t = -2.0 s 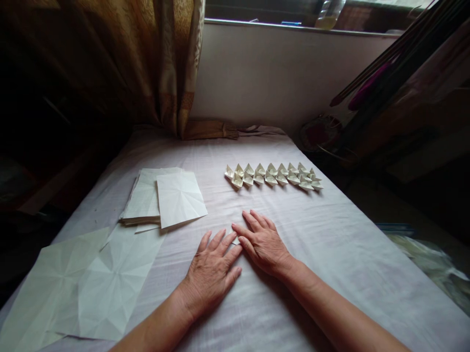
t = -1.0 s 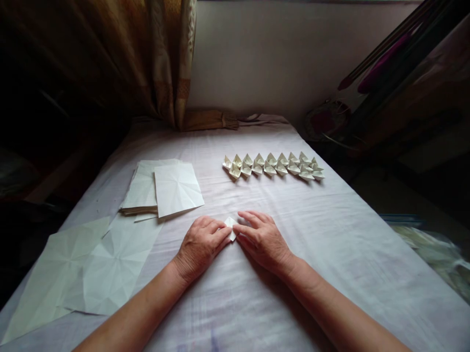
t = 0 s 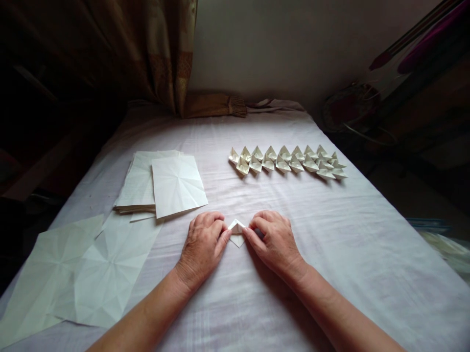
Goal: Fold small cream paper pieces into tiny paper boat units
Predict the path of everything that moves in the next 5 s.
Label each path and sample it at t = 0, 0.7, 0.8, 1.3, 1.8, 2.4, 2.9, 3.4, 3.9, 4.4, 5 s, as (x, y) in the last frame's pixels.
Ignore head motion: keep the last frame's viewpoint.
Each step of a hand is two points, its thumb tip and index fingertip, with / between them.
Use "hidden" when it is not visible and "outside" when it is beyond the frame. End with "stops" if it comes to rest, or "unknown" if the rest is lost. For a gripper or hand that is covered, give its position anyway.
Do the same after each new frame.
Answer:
small folded cream paper boat: (236, 233) (236, 233) (236, 233) (236, 236) (238, 235) (239, 235) (239, 234) (237, 230) (236, 230) (234, 242) (234, 237)
left hand: (227, 231)/(226, 235) (227, 230)/(225, 233) (226, 231)/(225, 232) (228, 231)/(237, 221) (228, 230)/(236, 223) (238, 226)/(235, 224) (239, 227)/(236, 223) (235, 225)/(233, 227) (233, 235)/(235, 226) (226, 250)/(227, 250) (226, 240)/(225, 246)
right hand: (245, 227)/(251, 234) (244, 225)/(251, 233) (244, 225)/(251, 233) (241, 225)/(246, 226) (247, 226)/(249, 220) (247, 228)/(249, 223) (253, 227)/(250, 222) (247, 230)/(248, 215) (249, 232)/(244, 234) (244, 247)/(238, 245) (245, 236)/(248, 242)

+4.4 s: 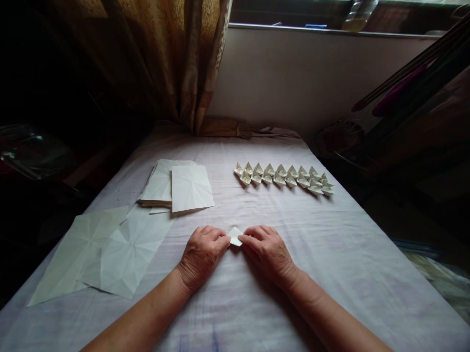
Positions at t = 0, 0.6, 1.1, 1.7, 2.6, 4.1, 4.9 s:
left hand: (228, 242)/(229, 243) (229, 235)/(227, 240) (229, 236)/(228, 241) (227, 235)/(227, 237) (221, 238)/(224, 235) (230, 235)/(236, 232) (229, 235)/(230, 230)
right hand: (243, 241)/(238, 240) (245, 233)/(247, 239) (245, 232)/(247, 239) (246, 233)/(249, 239) (242, 240)/(233, 236) (250, 245)/(241, 238) (250, 242)/(243, 235)

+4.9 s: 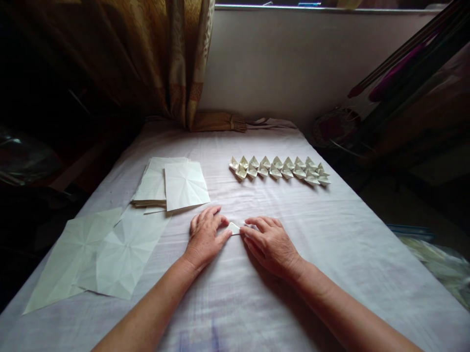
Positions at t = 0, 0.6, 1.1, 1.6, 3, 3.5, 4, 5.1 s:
left hand: (226, 232)/(227, 226) (226, 231)/(225, 225) (230, 236)/(228, 230) (225, 226)/(225, 232) (229, 226)/(225, 237) (227, 228)/(225, 239) (223, 218)/(222, 232) (228, 224)/(231, 221)
right hand: (247, 237)/(239, 231) (239, 235)/(233, 226) (239, 231)/(235, 227) (231, 229)/(229, 229) (231, 228)/(231, 231) (233, 226)/(235, 237) (233, 227)/(233, 236) (232, 226)/(230, 226)

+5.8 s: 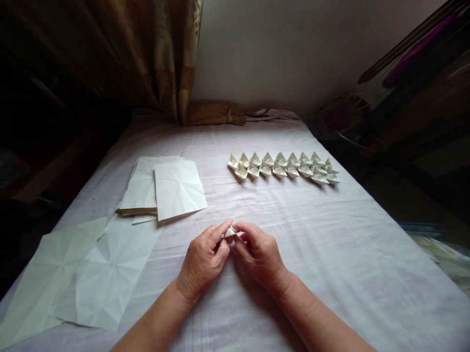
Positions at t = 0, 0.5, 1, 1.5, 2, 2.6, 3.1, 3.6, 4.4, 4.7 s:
small folded cream paper boat: (231, 234) (227, 231) (229, 232) (229, 234) (229, 231) (231, 238) (230, 236) (240, 232) (242, 231) (243, 229)
left hand: (223, 242)/(234, 223) (224, 239)/(229, 226) (222, 240)/(226, 235) (228, 239)/(222, 233) (233, 240)/(231, 238) (234, 242)/(230, 253) (229, 243)/(230, 249) (228, 239)/(227, 236) (232, 245)/(243, 234) (233, 244)/(244, 233)
right hand: (238, 238)/(232, 230) (245, 237)/(230, 229) (246, 235)/(229, 231) (239, 236)/(234, 231) (238, 234)/(239, 245) (238, 235)/(235, 242) (236, 231)/(234, 238) (247, 224)/(248, 233) (244, 220)/(248, 210) (249, 217)/(248, 208)

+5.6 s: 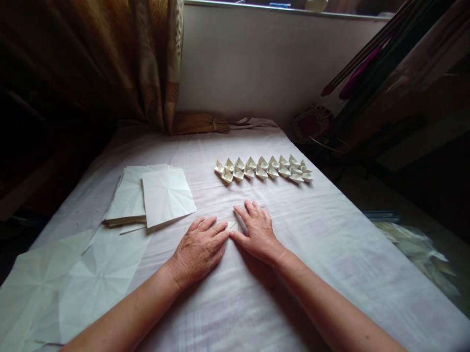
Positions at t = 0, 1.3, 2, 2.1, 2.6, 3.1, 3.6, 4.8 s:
small folded cream paper boat: (231, 228) (219, 237) (210, 240) (211, 239) (211, 233) (213, 234) (213, 234) (215, 241)
left hand: (222, 243)/(232, 233) (218, 234)/(217, 240) (207, 232)/(208, 239) (207, 230)/(207, 238) (214, 236)/(207, 245) (210, 232)/(210, 242) (208, 232)/(207, 248) (212, 236)/(213, 244)
right hand: (232, 231)/(235, 209) (221, 230)/(223, 236) (215, 239)/(218, 248) (215, 239)/(218, 250) (214, 239)/(216, 246) (216, 238)/(220, 245) (214, 243)/(220, 253) (217, 236)/(218, 244)

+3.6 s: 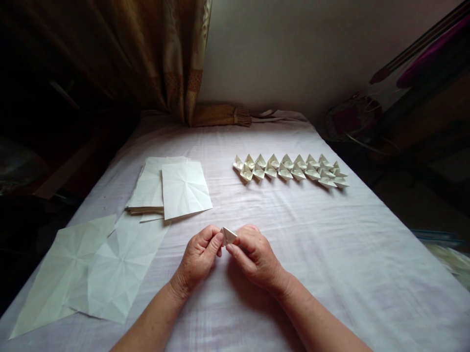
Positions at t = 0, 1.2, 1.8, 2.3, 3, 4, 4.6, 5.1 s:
left hand: (224, 233)/(221, 248) (228, 237)/(228, 245) (226, 236)/(227, 245) (230, 236)/(227, 240) (228, 237)/(224, 241) (228, 234)/(224, 237) (213, 224)/(214, 229) (228, 236)/(231, 237)
right hand: (229, 245)/(235, 256) (232, 238)/(233, 246) (233, 237)/(231, 247) (234, 235)/(232, 241) (238, 234)/(236, 241) (238, 232)/(236, 238) (249, 224)/(244, 227) (246, 227)/(242, 228)

